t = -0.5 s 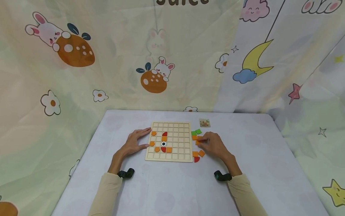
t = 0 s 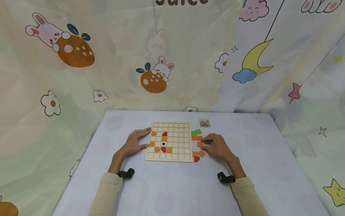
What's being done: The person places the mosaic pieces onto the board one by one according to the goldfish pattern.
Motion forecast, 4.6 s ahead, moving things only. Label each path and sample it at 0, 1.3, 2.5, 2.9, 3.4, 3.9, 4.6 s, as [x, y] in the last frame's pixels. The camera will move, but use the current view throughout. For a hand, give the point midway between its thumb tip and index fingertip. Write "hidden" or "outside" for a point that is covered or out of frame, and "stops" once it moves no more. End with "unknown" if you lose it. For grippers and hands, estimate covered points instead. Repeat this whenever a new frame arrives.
orange square tile: [199, 144] [184, 142] [170, 144] stops
right hand: [202, 146] [185, 145] [172, 145] [171, 145] [180, 142] [195, 139] [202, 140]

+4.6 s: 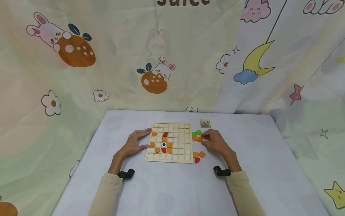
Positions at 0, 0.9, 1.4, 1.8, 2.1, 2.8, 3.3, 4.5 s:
orange square tile: [200, 139] [200, 138] [196, 139] [190, 139] [187, 140] [177, 139] [172, 139] [170, 140]
right hand: [203, 141] [202, 139] [198, 140] [192, 141] [188, 142] [178, 140] [173, 140] [171, 140]

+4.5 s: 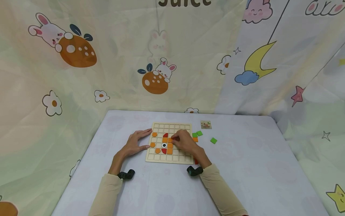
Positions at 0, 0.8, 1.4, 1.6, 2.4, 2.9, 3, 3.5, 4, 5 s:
orange square tile: [203, 156] [203, 156] [203, 156] [203, 155] [202, 152] [198, 149] [197, 149] [190, 149] [180, 150] [177, 152]
right hand: [172, 141] [188, 142] [203, 153] [204, 155] [204, 154] [200, 151] [199, 151] [191, 151] [182, 152] [178, 153]

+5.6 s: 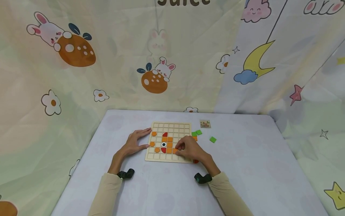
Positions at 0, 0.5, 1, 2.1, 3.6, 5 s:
orange square tile: [195, 138] [195, 138] [195, 139] [197, 142] [180, 144] [175, 145]
right hand: [176, 152] [187, 143] [196, 142] [199, 143] [182, 145] [177, 146]

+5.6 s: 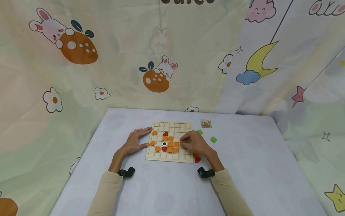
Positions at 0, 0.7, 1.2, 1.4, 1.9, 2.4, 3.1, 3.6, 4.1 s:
orange square tile: [196, 155] [196, 154] [196, 151] [196, 150] [196, 150] [197, 147] [197, 146] [196, 146] [191, 142]
right hand: [181, 145] [195, 152] [197, 151] [197, 150] [198, 152] [199, 149] [198, 149] [197, 147] [192, 144]

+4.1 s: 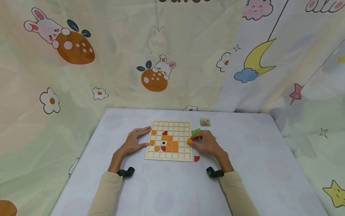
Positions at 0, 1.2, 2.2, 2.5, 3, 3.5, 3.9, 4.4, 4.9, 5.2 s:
orange square tile: [190, 141] [177, 138] stops
red quarter-circle tile: [197, 158] [197, 158] [197, 158] [197, 158] [197, 158] [197, 159] [197, 157] [197, 154] [191, 150] [187, 149]
right hand: [191, 142] [179, 139] [178, 139] [177, 139] [188, 146] [197, 160] [196, 161] [196, 158] [191, 153] [187, 151]

